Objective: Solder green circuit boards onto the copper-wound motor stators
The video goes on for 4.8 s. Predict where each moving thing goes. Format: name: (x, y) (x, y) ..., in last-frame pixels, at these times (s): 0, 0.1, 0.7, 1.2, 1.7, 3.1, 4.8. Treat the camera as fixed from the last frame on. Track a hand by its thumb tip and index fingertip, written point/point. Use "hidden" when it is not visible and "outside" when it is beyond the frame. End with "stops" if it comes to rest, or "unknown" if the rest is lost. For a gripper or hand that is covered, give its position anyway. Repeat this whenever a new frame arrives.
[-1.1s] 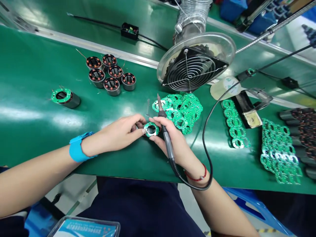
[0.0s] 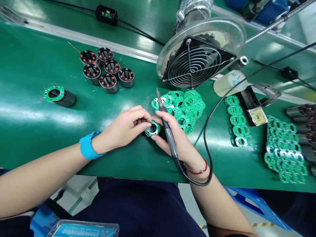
soldering iron: (168, 134) (171, 134) (186, 147) (202, 152) hidden (163, 140) (192, 150)
left hand: (147, 122)/(149, 126) (149, 123)/(149, 126) (144, 122)/(144, 124) (142, 121)/(142, 123) (141, 122)/(142, 123) (144, 131)/(149, 128) (141, 124)/(141, 126)
right hand: (152, 135)/(153, 111) (153, 136)/(157, 112) (168, 135)/(166, 118) (182, 144)/(169, 134) unknown

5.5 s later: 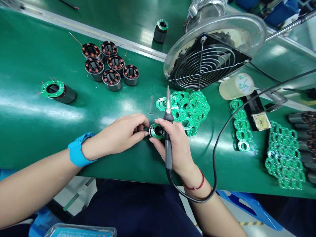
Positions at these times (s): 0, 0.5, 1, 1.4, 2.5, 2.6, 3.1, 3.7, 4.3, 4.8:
soldering iron: (168, 142) (175, 146) (202, 167) (212, 179) (211, 167) (209, 169) (190, 154) (202, 149) (201, 147) (196, 156)
stator with green circuit board: (156, 132) (157, 132) (157, 132) (158, 132) (155, 132) (155, 133) (155, 132) (151, 129) (49, 92) (49, 92)
stator with green circuit board: (58, 92) (58, 92) (58, 92) (58, 92) (58, 92) (58, 92) (58, 92) (58, 92) (58, 92) (90, 101)
left hand: (145, 130)/(147, 129) (152, 127)/(151, 124) (146, 127)/(147, 133) (146, 126)/(147, 132) (151, 122)/(149, 125) (151, 122)/(148, 126) (151, 123)/(148, 126) (145, 139)/(154, 132) (2, 73)/outside (93, 104)/(102, 89)
right hand: (151, 136)/(153, 117) (158, 138)/(164, 121) (181, 155)/(181, 134) (184, 164)/(173, 149) (190, 156)/(181, 134) (192, 160)/(180, 142) (175, 143)/(182, 123) (181, 136)/(198, 121) (180, 141)/(191, 128) (177, 145)/(185, 136)

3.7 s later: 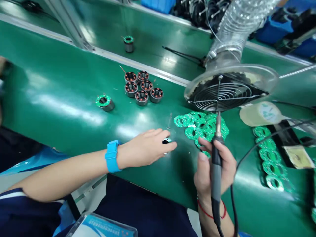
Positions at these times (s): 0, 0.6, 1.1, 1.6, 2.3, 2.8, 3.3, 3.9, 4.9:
soldering iron: (216, 168) (216, 166) (210, 174) (169, 158) (174, 161) (169, 161) (174, 163) (176, 164) (205, 156)
stator with green circuit board: (166, 142) (97, 101) stops
stator with green circuit board: (105, 103) (105, 103) (124, 112) (157, 148) (161, 150) (158, 152) (155, 148) (154, 148) (58, 110)
left hand: (160, 149)/(169, 145) (79, 88)/(73, 77) (127, 114)/(133, 104) (147, 148)/(149, 145) (154, 148)/(154, 151) (155, 149)/(153, 146) (153, 148)/(157, 140) (153, 146)/(152, 139) (70, 112)/(58, 102)
right hand: (196, 153)/(214, 141) (194, 157)/(207, 146) (191, 161)/(200, 152) (158, 153)/(153, 137) (162, 155)/(157, 143) (160, 157)/(151, 144) (159, 154)/(159, 140) (163, 156)/(165, 145) (181, 160)/(193, 150)

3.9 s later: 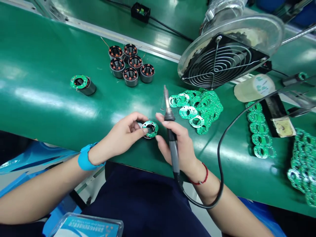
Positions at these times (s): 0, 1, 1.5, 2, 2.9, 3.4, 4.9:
soldering iron: (172, 142) (202, 131) (232, 137) (261, 144) (189, 132) (226, 158) (211, 151)
stator with green circuit board: (83, 84) (83, 84) (91, 88) (57, 56) stops
stator with green circuit board: (150, 130) (33, 96) outside outside hidden hidden hidden
copper-wound stator: (118, 67) (118, 67) (118, 67) (118, 68) (161, 122) (163, 118) (166, 113)
left hand: (148, 128)/(147, 121) (50, 99)/(33, 87) (91, 95)/(87, 75) (111, 80)/(115, 65) (157, 126)/(165, 121) (164, 125)/(170, 115) (164, 116)/(176, 112)
right hand: (159, 136)/(160, 123) (178, 138)/(189, 127) unknown

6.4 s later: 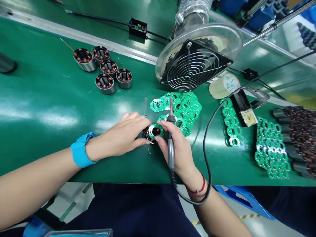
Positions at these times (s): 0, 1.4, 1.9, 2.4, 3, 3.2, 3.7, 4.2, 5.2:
soldering iron: (171, 142) (207, 164) (179, 147) (170, 140) (184, 156) (207, 163) (208, 169) (207, 165) (168, 141)
copper-wound stator: (151, 134) (153, 137) (153, 136) (158, 134) (158, 134) (157, 133) (157, 133) (158, 132) (158, 136)
left hand: (146, 138)/(147, 132) (146, 126)/(145, 129) (144, 126)/(145, 129) (148, 133)/(152, 136) (151, 126)/(149, 129) (148, 125)/(146, 128) (146, 125)/(145, 129) (148, 124)/(146, 131) (150, 127)/(149, 132)
right hand: (156, 137)/(157, 122) (185, 152)/(176, 141) (164, 141)/(162, 124) (154, 138)/(157, 122) (167, 142)/(168, 128) (189, 152)/(180, 136) (183, 155)/(176, 143) (185, 151)/(185, 133) (150, 140)/(156, 119)

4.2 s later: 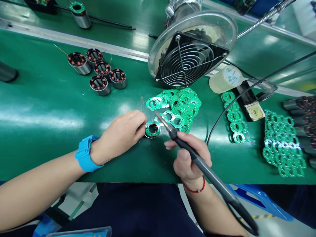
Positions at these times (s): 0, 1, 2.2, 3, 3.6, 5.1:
soldering iron: (200, 163) (163, 140) (204, 172) (185, 136) (162, 135) (206, 159)
copper-wound stator: (152, 131) (151, 133) (152, 133) (144, 128) (14, 103) (14, 103)
copper-wound stator: (100, 85) (100, 85) (100, 85) (100, 85) (105, 100) (146, 136)
green ring circuit board: (152, 128) (150, 132) (153, 131) (143, 125) outside hidden
green ring circuit board: hidden hidden hidden hidden (153, 133) (161, 131)
left hand: (143, 123)/(141, 130) (145, 125)/(144, 131) (142, 127)/(141, 131) (137, 133)/(144, 130) (112, 104)/(110, 103) (149, 140)/(153, 130)
right hand: (179, 149)/(177, 131) (146, 139)/(150, 117) (178, 157)/(170, 144) (174, 127)/(175, 115) (154, 134)/(148, 122) (188, 140)/(188, 129)

